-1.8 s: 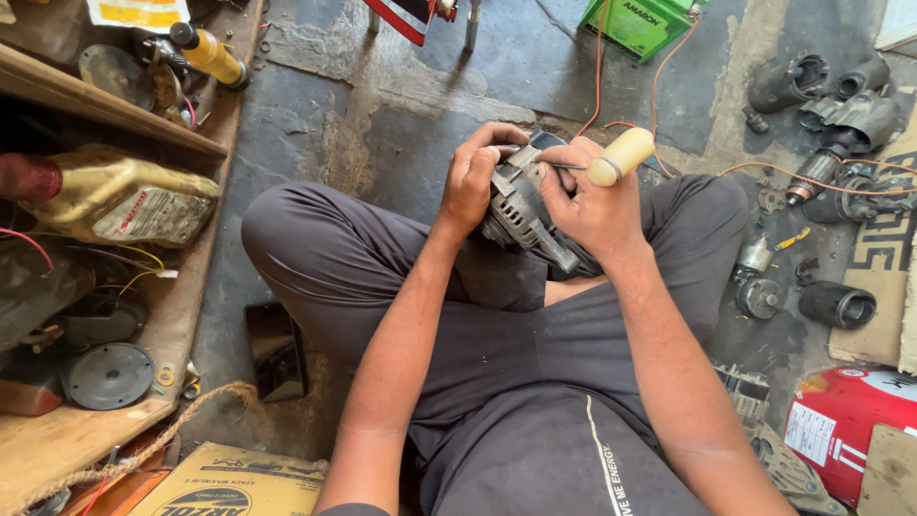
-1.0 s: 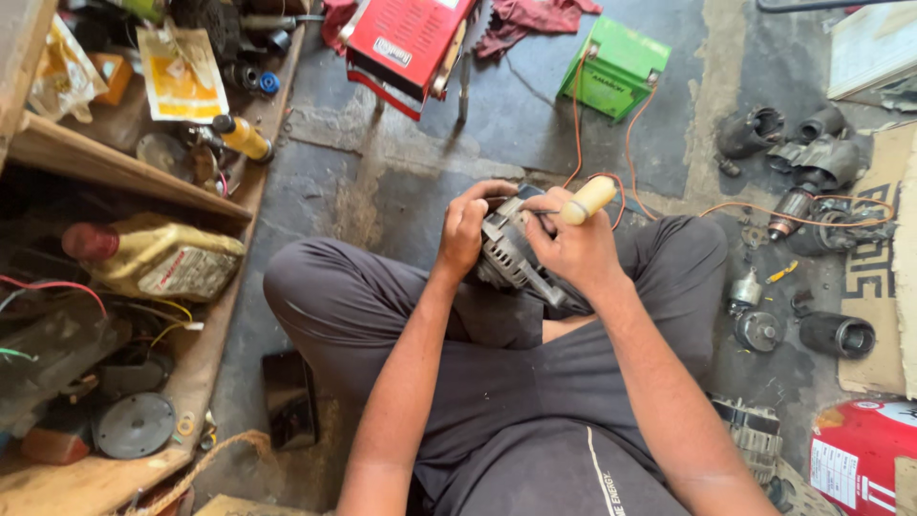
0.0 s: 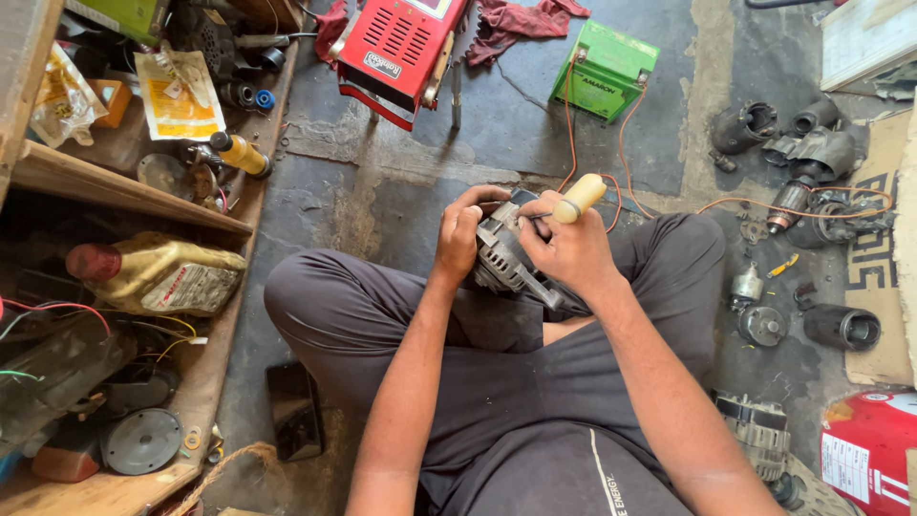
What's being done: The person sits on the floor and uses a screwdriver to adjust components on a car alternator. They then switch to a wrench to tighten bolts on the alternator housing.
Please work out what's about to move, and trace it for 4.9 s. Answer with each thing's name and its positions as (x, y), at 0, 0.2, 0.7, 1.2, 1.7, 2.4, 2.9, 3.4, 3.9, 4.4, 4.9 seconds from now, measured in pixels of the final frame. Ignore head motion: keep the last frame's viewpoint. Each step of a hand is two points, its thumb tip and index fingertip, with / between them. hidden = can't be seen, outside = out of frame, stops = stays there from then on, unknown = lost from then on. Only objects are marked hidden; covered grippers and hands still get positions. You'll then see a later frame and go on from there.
screwdriver with pale yellow handle: (576, 201) (577, 200) (576, 198) (575, 200) (575, 202) (577, 198) (579, 196) (595, 198) (582, 201) stops

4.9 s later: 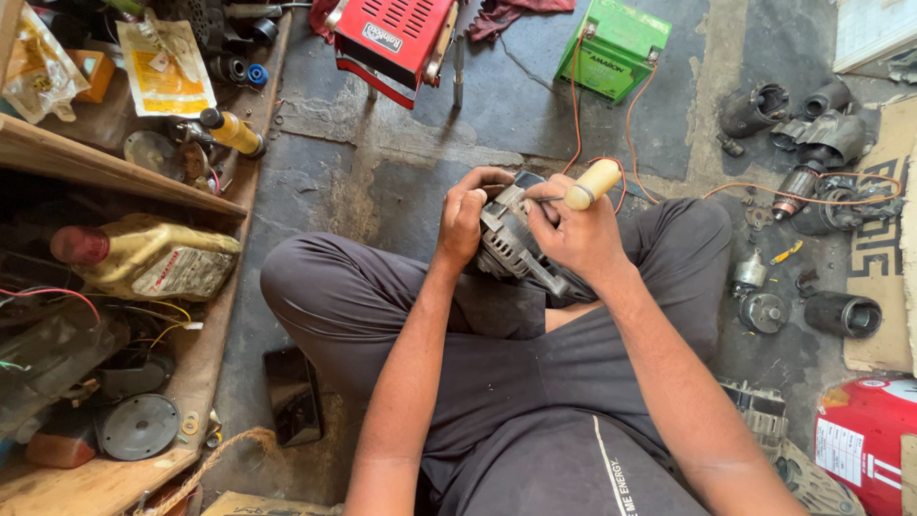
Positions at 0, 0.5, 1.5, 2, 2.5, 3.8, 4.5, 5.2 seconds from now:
screwdriver with pale yellow handle: (590, 185) (590, 184) (590, 186) (591, 185) (587, 187) (592, 184) (590, 183) (646, 188)
right hand: (532, 205)/(530, 197) (530, 204)/(529, 195) (532, 204)/(532, 196) (531, 205)/(531, 198) (530, 208)/(531, 200) (532, 204)/(530, 198) (533, 203)/(532, 197) (564, 182)/(565, 179)

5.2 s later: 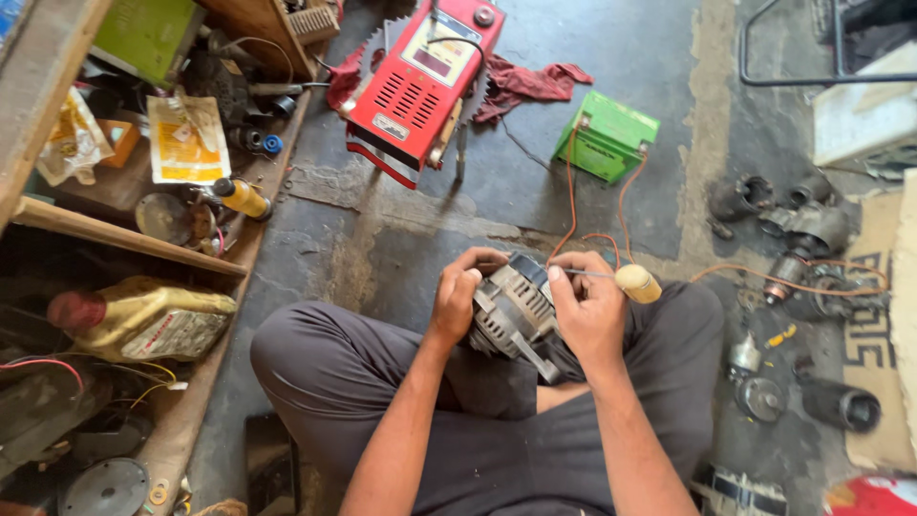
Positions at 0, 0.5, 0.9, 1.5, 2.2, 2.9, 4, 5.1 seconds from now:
screwdriver with pale yellow handle: (635, 282) (629, 224) (577, 294) (557, 343) (580, 346) (590, 346) (599, 343) (604, 346)
right hand: (555, 270)/(556, 268) (542, 278)/(545, 272) (529, 287)/(530, 279) (526, 290)/(527, 283) stops

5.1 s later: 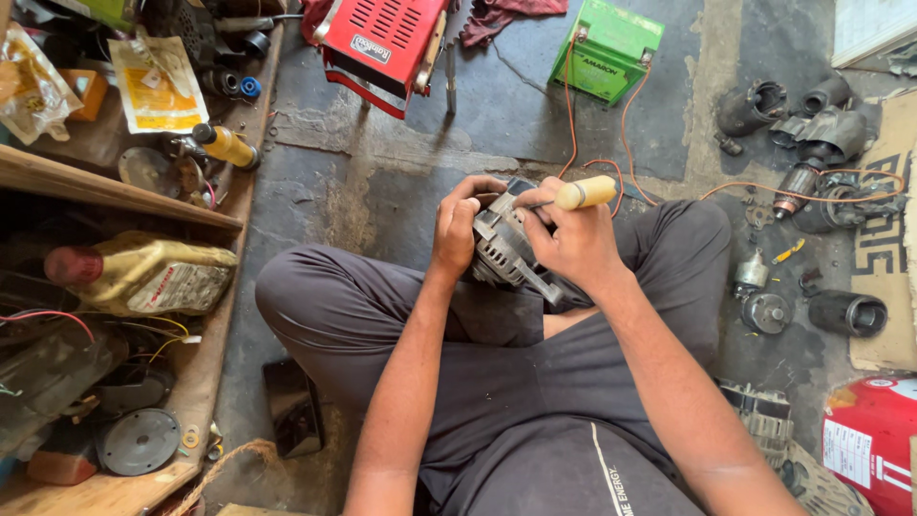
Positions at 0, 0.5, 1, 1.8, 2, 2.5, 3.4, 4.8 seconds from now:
silver car alternator with black cap: (506, 239) (508, 238) (507, 242) (529, 229) (529, 231) (524, 230) (537, 233) (528, 236)
screwdriver with pale yellow handle: (583, 193) (602, 182) (592, 184) (710, 87) (701, 60) stops
blue-handled metal wrench: (635, 190) (635, 190) (635, 190) (635, 190) (636, 174) (627, 180) (632, 292) (601, 281)
orange battery lead wire: (573, 156) (573, 156) (573, 156) (573, 156) (573, 156) (571, 162) (609, 170) (609, 170)
left hand: (473, 201)/(500, 187) (472, 202)/(499, 187) (472, 202)/(499, 188) (478, 199)/(503, 189) (478, 198)/(503, 187) (475, 195)/(495, 191) (515, 216)/(501, 207) (497, 222)/(487, 221)
right hand: (519, 211)/(521, 207) (525, 212)/(524, 208) (525, 210)/(524, 204) (660, 154)/(675, 143) (634, 188)/(642, 169) (624, 190)/(633, 184) (596, 300)/(599, 274) (572, 306)/(570, 281)

